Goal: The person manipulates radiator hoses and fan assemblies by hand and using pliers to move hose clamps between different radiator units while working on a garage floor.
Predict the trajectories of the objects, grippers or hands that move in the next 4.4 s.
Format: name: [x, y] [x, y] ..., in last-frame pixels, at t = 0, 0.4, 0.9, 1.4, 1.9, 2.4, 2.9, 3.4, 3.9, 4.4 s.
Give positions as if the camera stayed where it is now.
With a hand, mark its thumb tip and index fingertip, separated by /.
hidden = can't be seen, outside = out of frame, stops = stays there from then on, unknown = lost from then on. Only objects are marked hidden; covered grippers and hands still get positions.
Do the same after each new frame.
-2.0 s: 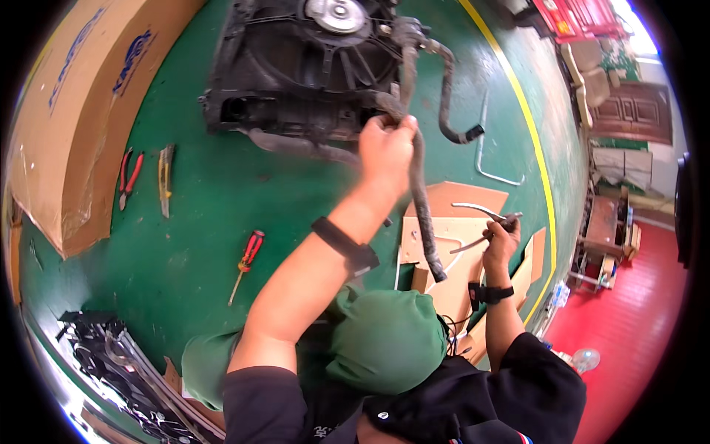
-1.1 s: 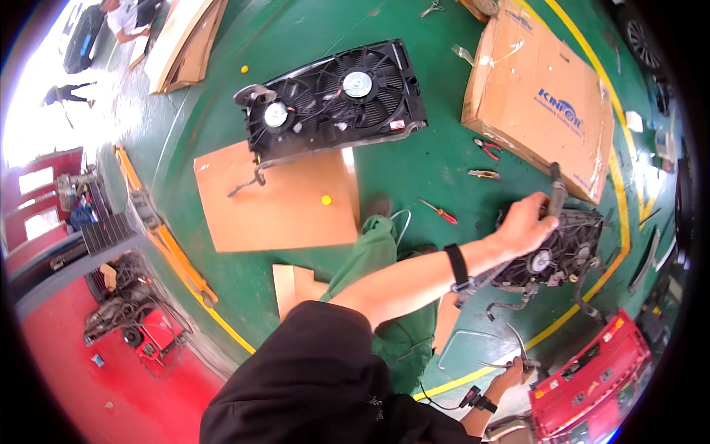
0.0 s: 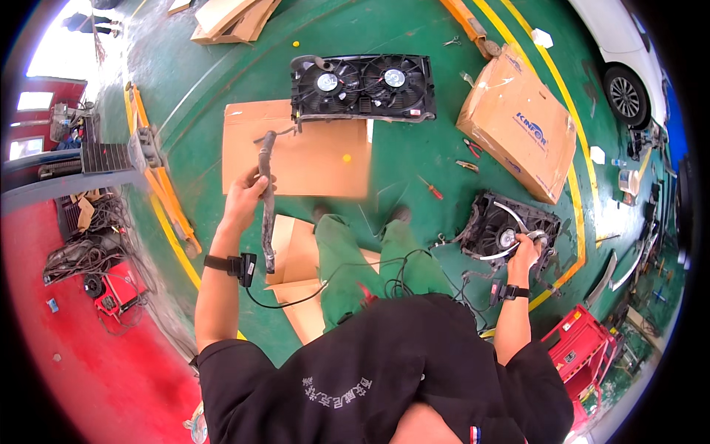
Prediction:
thick curved gray radiator hose: [268, 198] [237, 185] [229, 138] [241, 118] [284, 91] [296, 92] [301, 95] [301, 97] [268, 91] [268, 104]
silver slip-joint pliers: [521, 238] [482, 252] [399, 223] [320, 177] [318, 162] [312, 176] [307, 167] [305, 167] [300, 168] [305, 163]
left hand: [265, 177]/[269, 167] [235, 165]/[241, 158] [236, 132]/[237, 129] [269, 112]/[271, 104] [285, 96]/[289, 90] [295, 98]/[297, 93] [300, 96]/[297, 95] [300, 100]/[296, 100] [302, 101]/[299, 98] [285, 129]/[286, 123]
right hand: [520, 235]/[527, 230] [482, 259]/[492, 257] [393, 227]/[401, 222] [322, 178]/[330, 173] [323, 166]/[327, 158] [317, 178]/[321, 173] [313, 170]/[316, 165] [309, 171]/[311, 165] [306, 170]/[308, 164] [309, 166]/[314, 159]

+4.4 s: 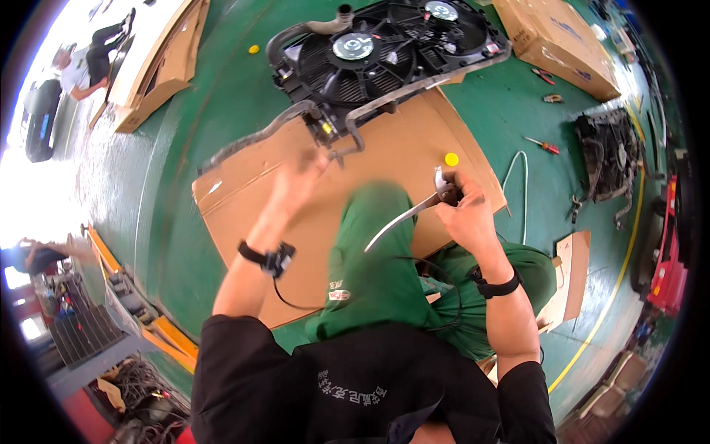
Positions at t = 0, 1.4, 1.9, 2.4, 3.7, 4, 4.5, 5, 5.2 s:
silver slip-joint pliers: [427, 203] [375, 199] [324, 148] [315, 133] [321, 137] [320, 140] stops
left hand: [326, 162]/[315, 153] [356, 215]/[384, 226] [294, 228]/[289, 229] [298, 232]/[294, 232] stops
right hand: [443, 203]/[439, 182] [369, 217]/[356, 216] [339, 174]/[315, 162] [338, 155]/[307, 147] [334, 162]/[312, 154] [332, 167]/[312, 157] [328, 171]/[309, 159] [329, 165]/[308, 154] [330, 165]/[310, 156]

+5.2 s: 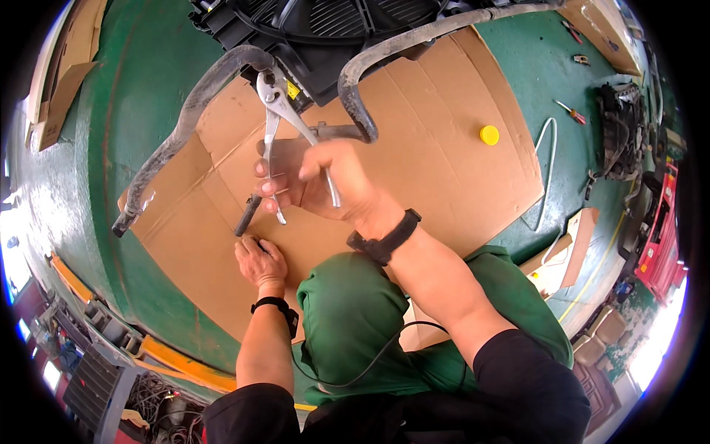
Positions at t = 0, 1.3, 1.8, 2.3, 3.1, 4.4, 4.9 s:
silver slip-joint pliers: [283, 125] [287, 126] [283, 126] [287, 122] [289, 131] [362, 162] [395, 154]
right hand: [306, 171]/[263, 153] [300, 175]/[265, 152] [296, 175]/[265, 155] [304, 165]/[268, 149] [315, 165]/[271, 152] [394, 172]/[386, 150] [406, 172]/[417, 141]

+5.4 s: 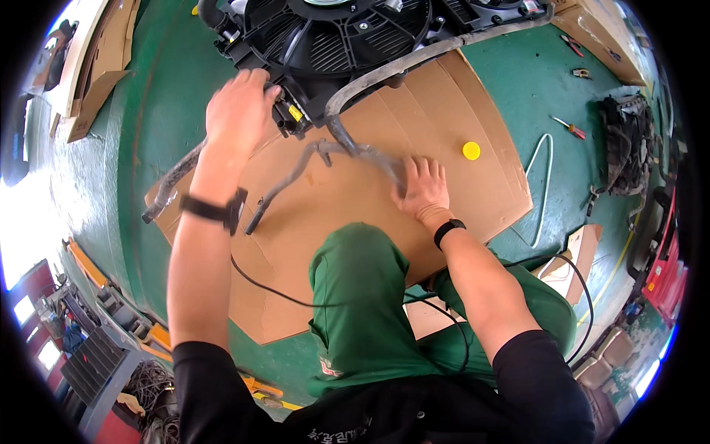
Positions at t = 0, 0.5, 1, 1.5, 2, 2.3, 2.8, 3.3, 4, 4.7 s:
thick curved gray radiator hose: [195, 158] [251, 84] [242, 92] [215, 142] [214, 125] [230, 102] [212, 139] stops
silver slip-joint pliers: [385, 164] [385, 164] [385, 164] [385, 164] [385, 164] [385, 164] [385, 164] [383, 151] [660, 270] [547, 283]
left hand: [276, 86]/[258, 70] [273, 83]/[249, 94] [267, 79]/[244, 90] [295, 168]/[273, 144] [257, 95]/[247, 96] [259, 82]/[250, 105] [308, 194]/[305, 179] [307, 212]/[311, 192] [301, 205]/[305, 185] [296, 193]/[296, 176]
right hand: [398, 185]/[409, 156] [395, 186]/[406, 157] [396, 185]/[405, 157] [398, 184]/[408, 156] [398, 188]/[408, 159] [398, 187]/[408, 159] [395, 187]/[405, 160] [388, 172]/[393, 160] [646, 262]/[643, 253] [537, 278]/[532, 279]

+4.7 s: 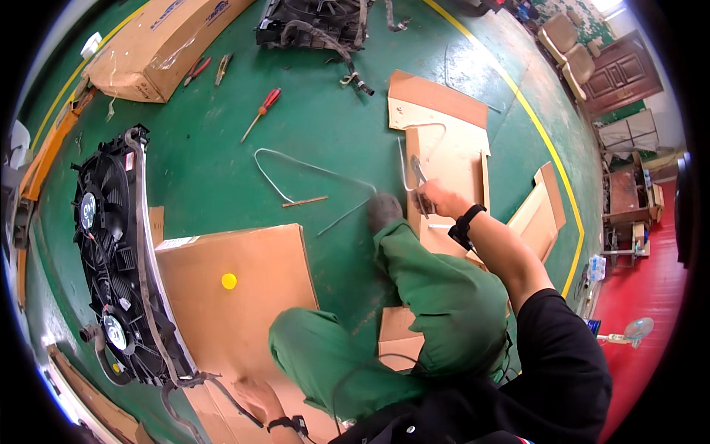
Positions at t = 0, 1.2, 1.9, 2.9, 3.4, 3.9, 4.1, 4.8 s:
silver slip-joint pliers: [422, 183] [363, 265] [359, 273] [351, 280] [341, 284] [341, 284] [340, 288] [344, 289]
long thin hose with T-branch: [177, 380] [177, 380] [177, 380] [176, 367] [177, 368] [175, 360] [175, 355] [182, 362]
left hand: [254, 384]/[242, 379] [264, 320]/[257, 322] [225, 341]/[228, 345] [225, 386]/[221, 387] [226, 379]/[213, 379] [221, 367]/[212, 372] [218, 367]/[214, 374] [227, 363]/[210, 363]
right hand: [417, 190]/[414, 198] [383, 249]/[367, 254] [371, 251]/[356, 258] [361, 255]/[347, 261] [355, 257]/[341, 264] [353, 256]/[340, 264] [353, 260]/[340, 267] [359, 261]/[343, 268]

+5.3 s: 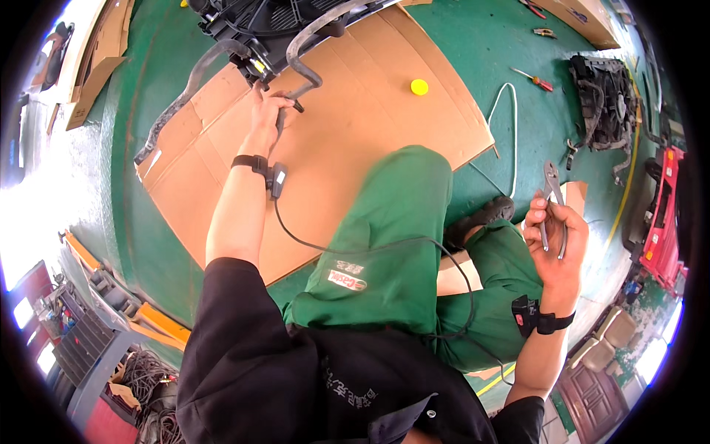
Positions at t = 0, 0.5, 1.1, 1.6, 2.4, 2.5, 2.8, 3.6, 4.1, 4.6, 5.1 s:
silver slip-joint pliers: [552, 202] [553, 202] [562, 209] [549, 196] [563, 205] [564, 204] [560, 197] [590, 211] [585, 134] [605, 115] [637, 103]
left hand: [288, 104]/[263, 81] [288, 104]/[267, 85] [372, 76]/[358, 51] [360, 127]/[361, 80] [354, 136]/[357, 80] [354, 136]/[356, 79] [354, 138]/[354, 81] [401, 94]/[391, 71] [399, 104]/[391, 80] [413, 111]/[398, 88] [426, 111]/[411, 86]
right hand: [555, 206]/[540, 195] [554, 207]/[540, 198] [556, 215]/[545, 203] [539, 198]/[532, 205] [552, 209]/[547, 218] [553, 208]/[548, 218] [553, 205]/[540, 202] [593, 218]/[585, 212] [586, 139]/[580, 140] [601, 118]/[593, 117] [642, 109]/[632, 98]

